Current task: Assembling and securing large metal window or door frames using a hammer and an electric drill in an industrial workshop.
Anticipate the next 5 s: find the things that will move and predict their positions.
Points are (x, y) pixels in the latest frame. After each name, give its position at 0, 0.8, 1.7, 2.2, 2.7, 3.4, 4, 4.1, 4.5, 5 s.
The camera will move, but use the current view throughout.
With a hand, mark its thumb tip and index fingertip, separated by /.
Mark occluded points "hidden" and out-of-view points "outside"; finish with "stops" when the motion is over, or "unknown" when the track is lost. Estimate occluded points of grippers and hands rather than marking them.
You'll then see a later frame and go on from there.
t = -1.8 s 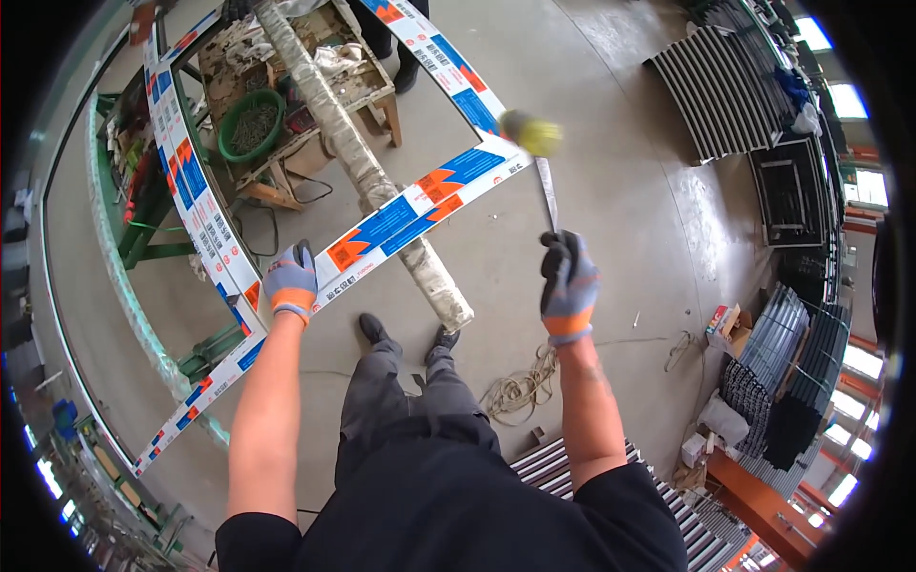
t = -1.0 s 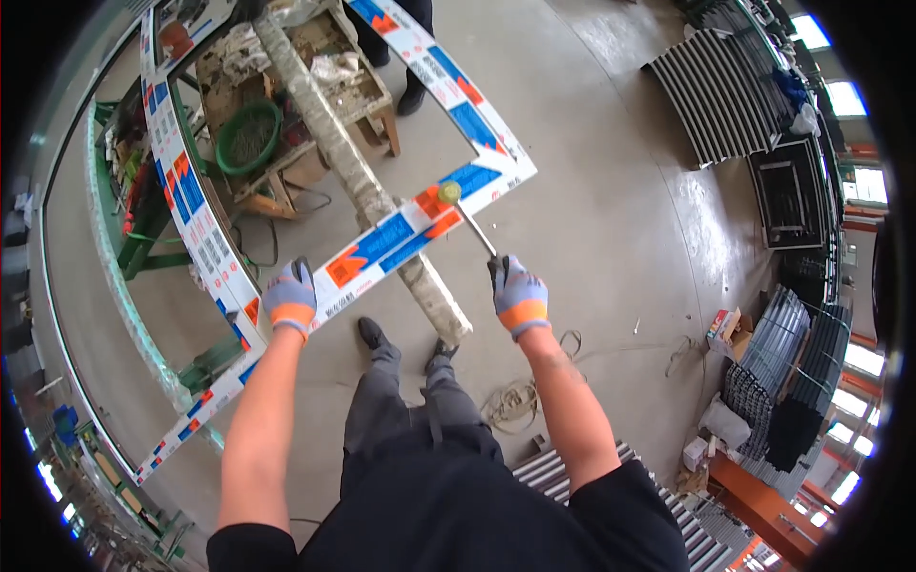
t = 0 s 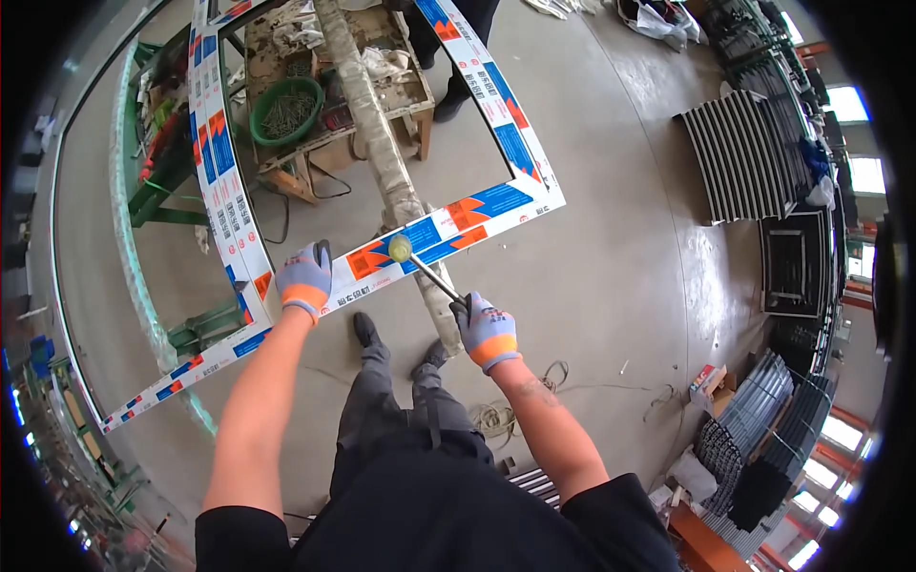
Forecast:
yellow-headed mallet: (432, 279) (387, 245) (318, 250) (320, 240) (310, 255) (317, 243) (297, 270) (304, 273) (300, 211) (307, 219)
left hand: (321, 245)/(313, 249) (339, 248)/(337, 254) (333, 236)/(340, 239) (353, 238)/(348, 245) (355, 238)/(353, 240) (350, 235)/(351, 244) (345, 235)/(346, 240) (346, 233)/(350, 237) (351, 235)/(346, 246) (352, 242)/(349, 249)
right hand: (457, 309)/(471, 309) (404, 275)/(410, 273) (335, 231)/(339, 219) (309, 228)/(312, 220) (314, 224)/(316, 218) (312, 236)/(312, 225) (298, 238)/(300, 231) (300, 239)/(302, 230) (312, 200)/(318, 192) (338, 210)/(348, 203)

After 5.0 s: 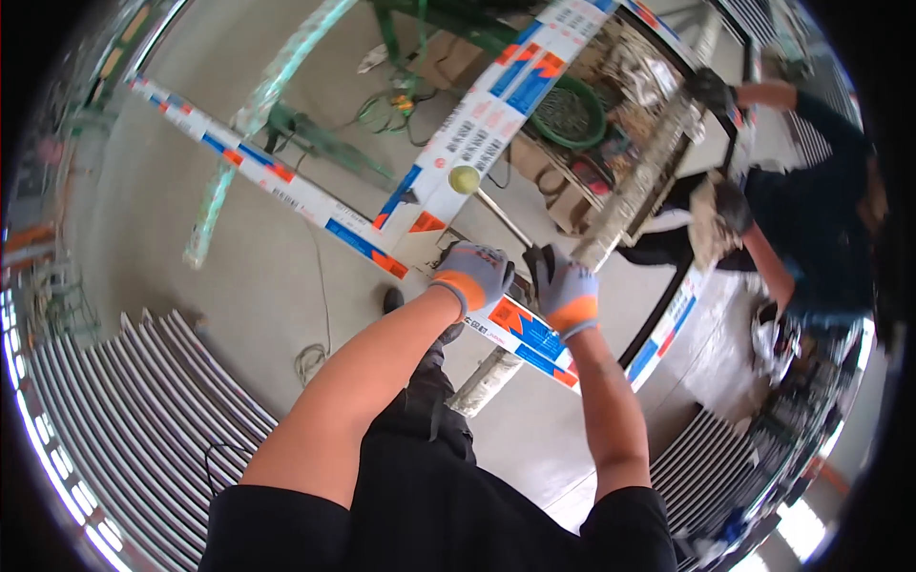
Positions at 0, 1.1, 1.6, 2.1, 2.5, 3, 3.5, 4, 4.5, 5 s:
yellow-headed mallet: (501, 219) (576, 397) (607, 395) (682, 238) (646, 178) (646, 194) stops
green and red cordless drill: (602, 154) (602, 154) (602, 154) (602, 154) (602, 154) (602, 154) (651, 172) (664, 233) (668, 386) (604, 392)
left hand: (503, 273)/(490, 269) (475, 236)/(463, 220) (482, 235)/(464, 216) (509, 252)/(495, 236) (471, 264)/(461, 249) (472, 282)/(465, 269) (498, 259)/(489, 250) (487, 257)/(473, 251) (484, 263)/(473, 245) (531, 125)/(527, 112)
right hand: (538, 261)/(544, 262) (556, 414)/(560, 417) (581, 414)/(573, 416) (636, 234)/(629, 230) (624, 186)/(632, 187) (584, 154)/(587, 147) (625, 195)/(623, 190) (628, 228)/(633, 223) (598, 359)/(605, 335) (561, 393)/(556, 391)

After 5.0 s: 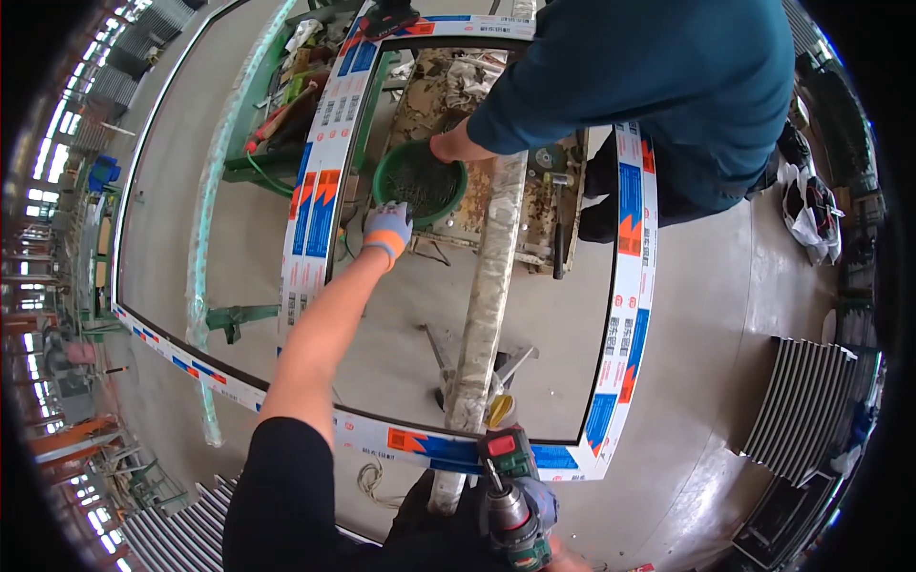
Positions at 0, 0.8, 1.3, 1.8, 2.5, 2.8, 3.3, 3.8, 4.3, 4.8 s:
green and red cordless drill: (512, 500) (517, 500) (471, 541) outside outside outside (386, 499) (415, 358) (420, 357) (427, 356)
metal screw: hidden hidden hidden (377, 537) (363, 560) (366, 550) (413, 411) (437, 423) (445, 429) (452, 431)
left hand: (410, 221)/(402, 210) (413, 200)/(415, 194) (378, 428)/(389, 431) (358, 532)/(379, 529) (373, 568)/(386, 561) (374, 557)/(391, 547) (387, 428)/(382, 417) (405, 426)/(395, 418) stops
right hand: (487, 499)/(491, 494) (495, 488)/(498, 482) (500, 491)/(491, 460) (507, 564)/(487, 553) outside outside (532, 420)/(506, 414) (499, 356)/(491, 346) (493, 362)/(482, 356) (498, 364)/(487, 357)

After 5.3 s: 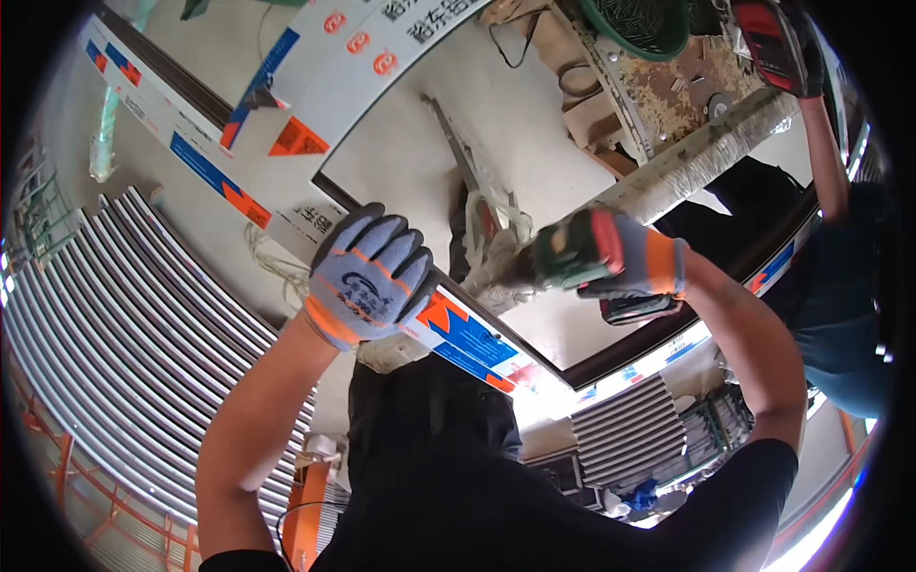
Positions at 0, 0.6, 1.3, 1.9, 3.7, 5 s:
green and red cordless drill: (594, 260) (654, 317) (646, 358) (642, 348) (625, 356) (614, 258)
left hand: (426, 273)/(416, 253) (453, 241)/(440, 215) (599, 4)/outside (614, 16)/outside (449, 317)/(464, 289) (473, 301)/(463, 278)
right hand: (594, 292)/(569, 248) (640, 325)/(651, 309) (649, 366)/(634, 337) (626, 358)/(624, 333) (620, 379)/(628, 349) (611, 285)/(602, 273)

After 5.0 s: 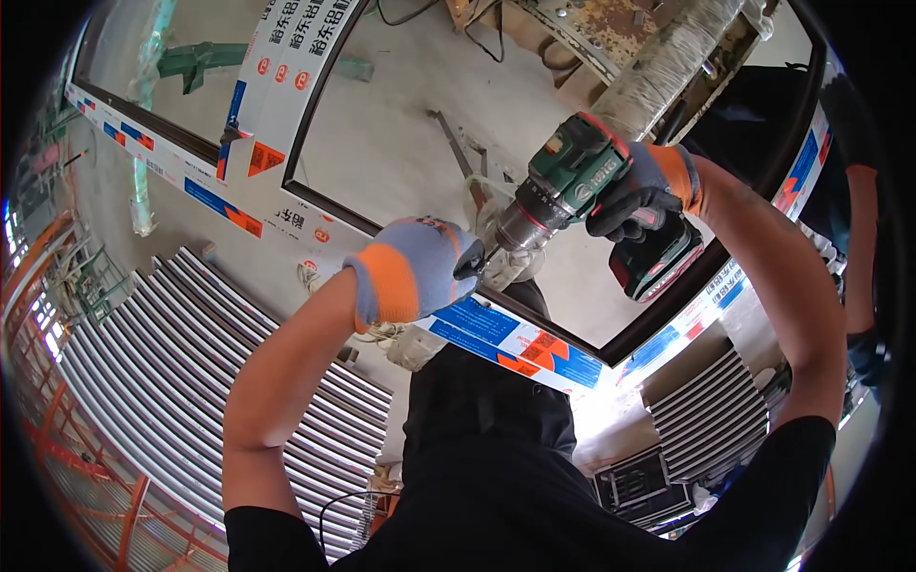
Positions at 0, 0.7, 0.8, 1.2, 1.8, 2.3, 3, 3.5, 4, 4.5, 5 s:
green and red cordless drill: (594, 193) (597, 204) (597, 206) (593, 207) (596, 212) (594, 211) (588, 206) (581, 250) (573, 387) (329, 432) (260, 421)
metal screw: (477, 273) (499, 295) (502, 295) (502, 299) (504, 300) (506, 300) (501, 298) (431, 264) (365, 232) (308, 206) (308, 206)
left hand: (466, 276)/(455, 257) (413, 274)/(408, 249) (416, 274)/(411, 249) (412, 274)/(408, 256) (411, 274)/(408, 254) (413, 274)/(409, 254) (412, 275)/(408, 252) (411, 272)/(414, 241) (401, 292)/(400, 261) (240, 452)/(248, 429) (211, 441)/(217, 422)
right hand: (598, 223)/(587, 214) (605, 242)/(567, 197) (607, 245)/(565, 197) (606, 245)/(561, 192) (610, 249)/(574, 202) (613, 249)/(573, 193) (597, 246)/(564, 205) (591, 284)/(569, 254) (551, 388)/(554, 342) (315, 419)/(316, 401) (246, 413)/(253, 393)

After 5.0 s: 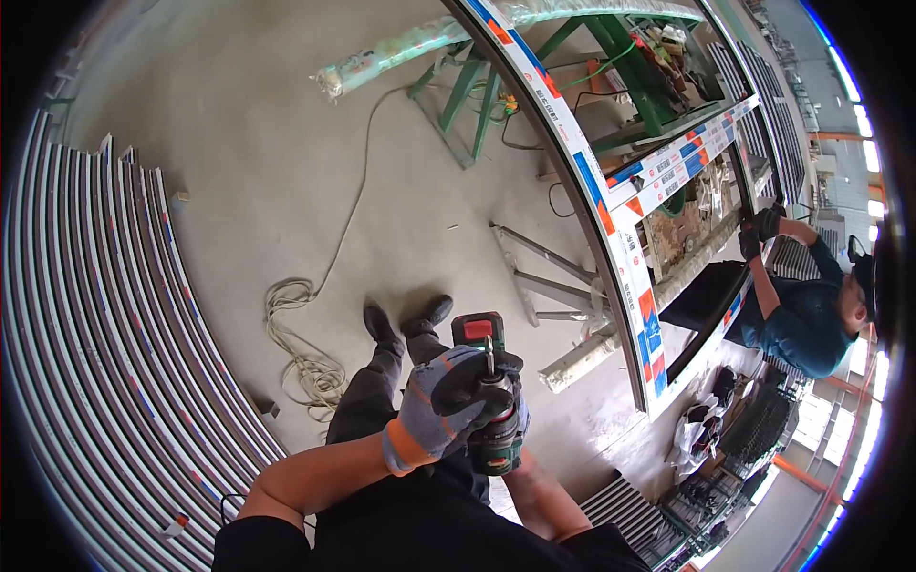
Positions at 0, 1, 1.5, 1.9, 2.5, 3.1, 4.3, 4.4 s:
green and red cordless drill: (490, 400) (480, 331) (456, 315) (442, 367) (556, 497) (612, 495) (703, 297) (693, 292)
metal screw: (452, 226) (459, 230) (472, 265) (488, 306) (541, 453) (603, 464) (652, 304) (651, 305)
left hand: (514, 396)/(510, 372) (455, 237)/(453, 231) (444, 266)/(441, 266) (401, 295)/(411, 294) (543, 449)/(553, 448) (604, 468)/(619, 459) (650, 301)/(644, 288) (643, 305)/(634, 294)
right hand: (468, 388)/(464, 367) (468, 328)/(483, 320) (449, 320)/(460, 311) (434, 371)/(448, 349) (544, 507)/(552, 496) (600, 502)/(607, 490) (704, 312)/(699, 301) (695, 304)/(689, 294)

